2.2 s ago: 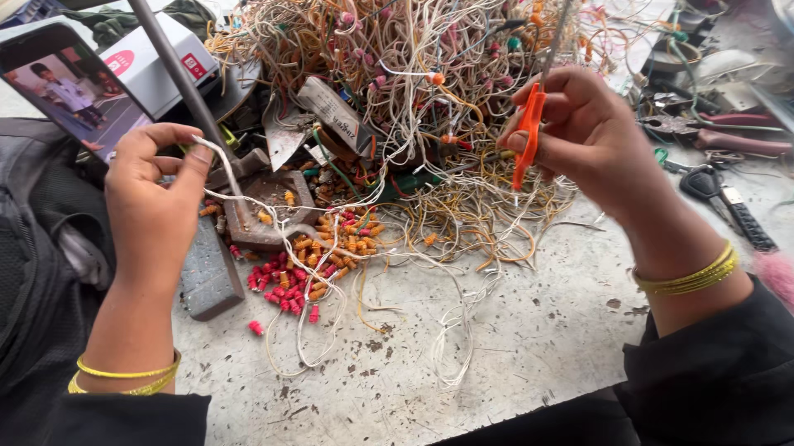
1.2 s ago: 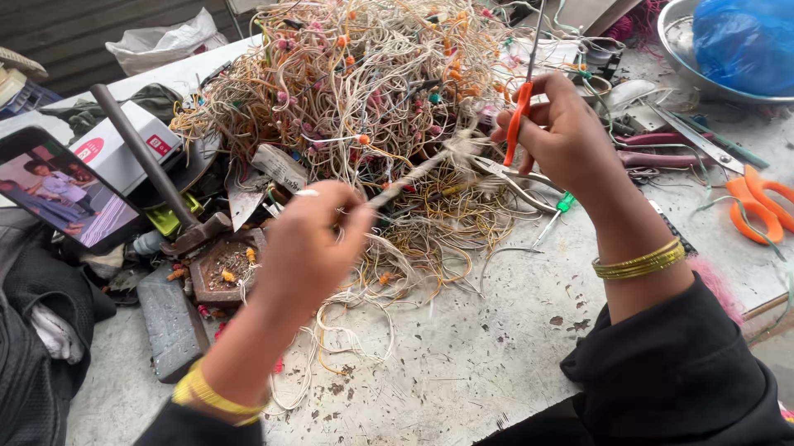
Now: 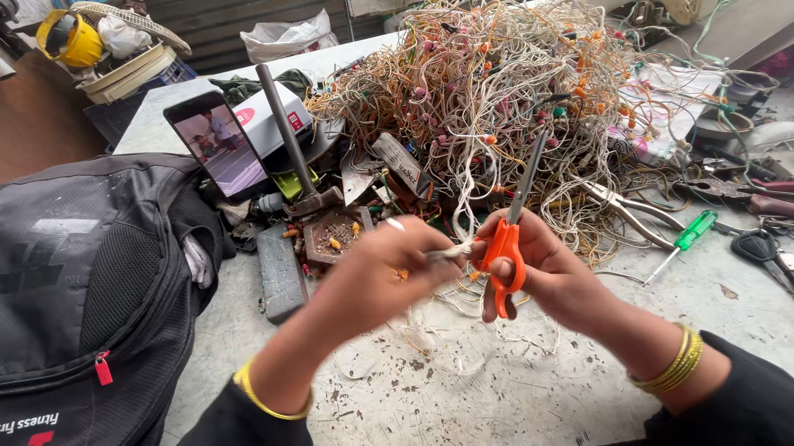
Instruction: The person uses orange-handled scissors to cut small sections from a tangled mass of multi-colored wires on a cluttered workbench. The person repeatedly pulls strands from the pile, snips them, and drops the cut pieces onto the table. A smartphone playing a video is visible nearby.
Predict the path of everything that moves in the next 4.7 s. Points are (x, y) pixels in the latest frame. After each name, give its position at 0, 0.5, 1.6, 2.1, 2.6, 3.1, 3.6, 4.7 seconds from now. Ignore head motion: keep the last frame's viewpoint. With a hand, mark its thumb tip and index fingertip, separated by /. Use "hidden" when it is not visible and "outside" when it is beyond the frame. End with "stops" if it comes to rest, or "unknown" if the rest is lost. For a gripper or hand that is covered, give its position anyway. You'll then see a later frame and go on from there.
orange-handled scissors: (510, 223) (540, 217) (704, 121) (427, 331) (431, 338) (434, 326) (443, 314) (435, 330)
bunch of white wire strands: (457, 254) (478, 269) (408, 234) (410, 259) (409, 260) (428, 270) (427, 272) (423, 276)
left hand: (452, 273)/(451, 262) (455, 288)/(462, 277) (316, 246)/(330, 229) (355, 269)/(357, 257) (357, 272)/(353, 260) (395, 302)/(389, 293) (380, 285)/(376, 281) (378, 285)/(373, 283)
right hand: (499, 263)/(483, 234) (510, 257)/(510, 219) (687, 113)/(707, 100) (431, 370)/(420, 349) (450, 375)/(432, 372) (448, 353)/(429, 357) (447, 347)/(441, 344) (441, 331)/(438, 365)

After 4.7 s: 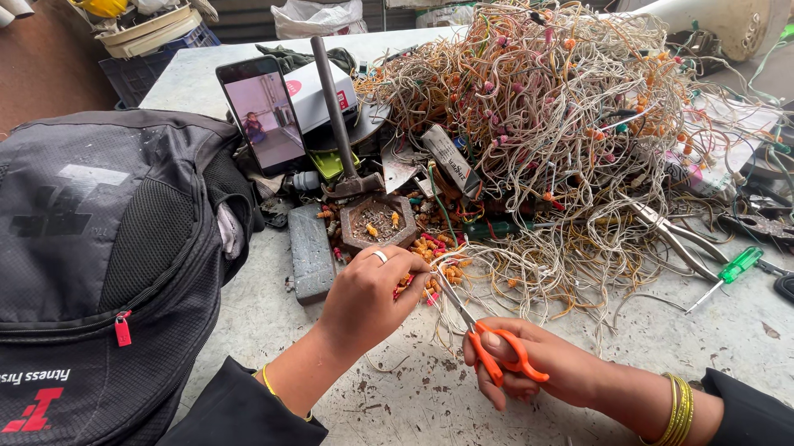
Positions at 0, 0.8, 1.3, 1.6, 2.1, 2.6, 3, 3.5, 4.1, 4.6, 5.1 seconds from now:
orange-handled scissors: (475, 328) (492, 291) (512, 266) (539, 252) (521, 267) (494, 293) (500, 295) (504, 290) (537, 262) (517, 274) (516, 276)
bunch of white wire strands: (462, 273) (465, 279) (458, 289) (465, 277) (460, 282) (468, 269) (474, 264) (486, 268) (474, 285) (481, 273) (479, 264)
left hand: (423, 277)/(417, 274) (460, 327)/(463, 315) outside (471, 343)/(483, 341) (414, 249)/(415, 255) (463, 247)/(462, 241) (460, 240)/(460, 230) (475, 256)/(474, 249) (445, 253)/(449, 254) (456, 294)/(479, 292) (454, 292)/(461, 293)
right hand: (483, 330)/(474, 365) (496, 308)/(482, 319) (522, 276)/(497, 290) (541, 264)/(515, 272) (525, 282)/(501, 288) (508, 297)/(486, 323) (526, 294)/(490, 330) (527, 293)/(492, 325) (552, 273)/(518, 287) (529, 285)/(501, 298) (529, 284)/(501, 302)

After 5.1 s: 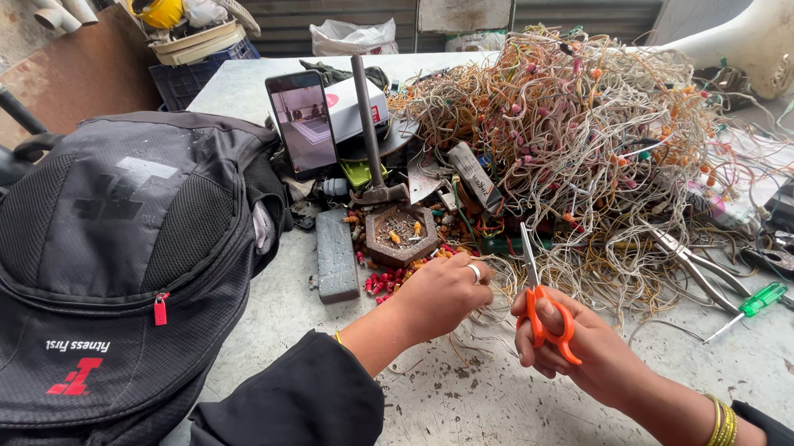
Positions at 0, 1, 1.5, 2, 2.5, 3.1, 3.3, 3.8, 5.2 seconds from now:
orange-handled scissors: (535, 289) (514, 311) (509, 318) (511, 325) (512, 320) (515, 312) (564, 272) (594, 256) (519, 314)
bunch of white wire strands: (499, 275) (495, 273) (496, 266) (494, 265) (498, 269) (482, 266) (485, 279) (519, 301) (510, 274)
left hand: (473, 301)/(479, 302) (475, 262)/(481, 250) (471, 252)/(476, 242) (469, 250)/(472, 241) (481, 268)/(488, 254) (457, 245)/(466, 237) (438, 246)/(451, 237) (511, 328)/(512, 295) (495, 275)/(497, 267)
right hand: (547, 296)/(518, 313) (520, 321)/(499, 338) (514, 329)/(499, 349) (518, 339)/(502, 357) (535, 329)/(502, 352) (521, 325)/(509, 345) (579, 288)/(541, 295) (602, 271)/(564, 269) (541, 328)/(505, 343)

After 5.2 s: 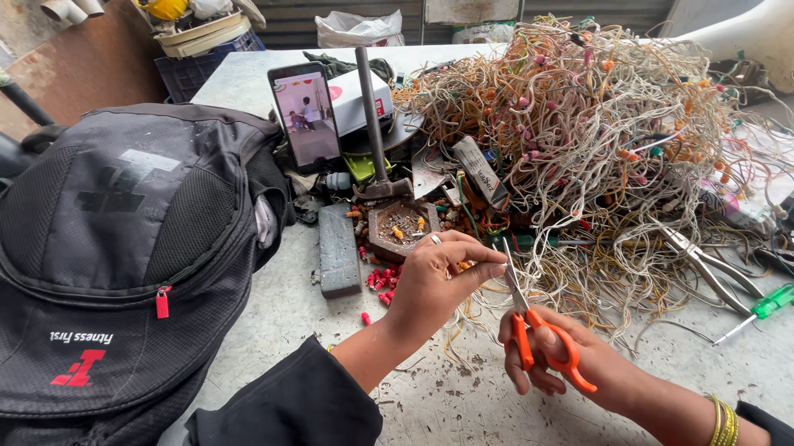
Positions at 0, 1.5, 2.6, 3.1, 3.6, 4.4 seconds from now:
orange-handled scissors: (524, 311) (536, 295) (527, 304) (618, 253) (604, 257) (600, 258)
bunch of white wire strands: (515, 270) (510, 275) (507, 268) (535, 287) (512, 271) (523, 276)
left hand: (500, 271)/(502, 263) (498, 262)/(495, 256) (488, 254)/(485, 250) (517, 295)/(527, 286) (487, 267)/(489, 260) (518, 306)/(530, 282)
right hand: (545, 326)/(508, 340) (556, 307)/(512, 321) (531, 323)/(516, 332) (628, 272)/(583, 271) (610, 276)/(571, 275) (609, 275)/(569, 276)

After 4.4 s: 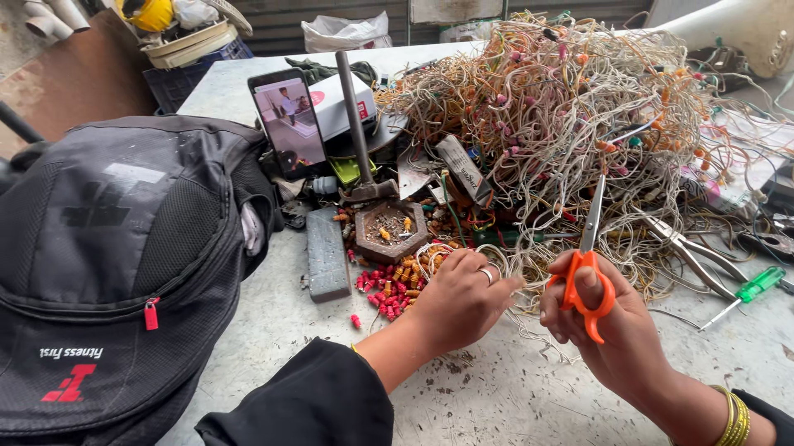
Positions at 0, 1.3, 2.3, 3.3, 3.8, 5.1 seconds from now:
orange-handled scissors: (584, 253) (524, 286) (520, 289) (503, 317) (513, 307) (569, 265)
bunch of white wire strands: (511, 273) (508, 255) (505, 269) (489, 242) (497, 248) (487, 274)
left hand: (508, 302)/(518, 279) (481, 267)/(489, 256) (500, 293)/(498, 285) (456, 237)/(456, 227) (479, 257)/(477, 246) (441, 245)/(453, 241)
right hand: (593, 269)/(555, 271) (522, 301)/(494, 286) (521, 304)/(505, 311) (511, 334)/(487, 342) (538, 320)/(496, 333) (576, 284)/(543, 285)

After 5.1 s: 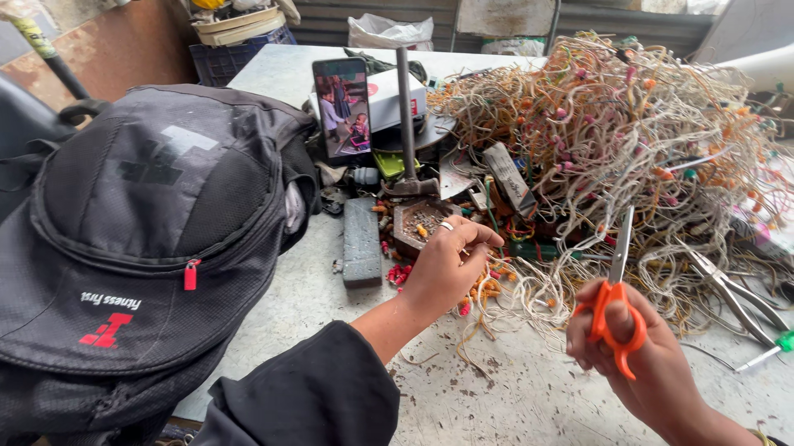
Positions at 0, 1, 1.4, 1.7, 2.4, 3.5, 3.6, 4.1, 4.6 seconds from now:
orange-handled scissors: (614, 284) (627, 272) (597, 283) (564, 300) (533, 327) (538, 322) (540, 321) (546, 317) (596, 291)
bunch of white wire strands: (527, 282) (552, 288) (543, 284) (543, 282) (530, 252) (530, 253) (531, 253) (544, 255) (532, 280)
left hand: (483, 248)/(495, 245) (548, 307)/(547, 299) (526, 307)/(526, 308) (536, 292)/(537, 287) (505, 250)/(511, 248) (515, 260)/(519, 251) (516, 260)/(521, 253) (521, 266)/(530, 260) (482, 239)/(482, 235)
right hand: (621, 303)/(582, 301) (635, 289)/(592, 280) (600, 300)/(562, 293) (566, 316)/(534, 310) (538, 346)/(507, 331) (546, 336)/(509, 327) (547, 335)/(509, 327) (573, 334)/(514, 332) (602, 317)/(564, 312)

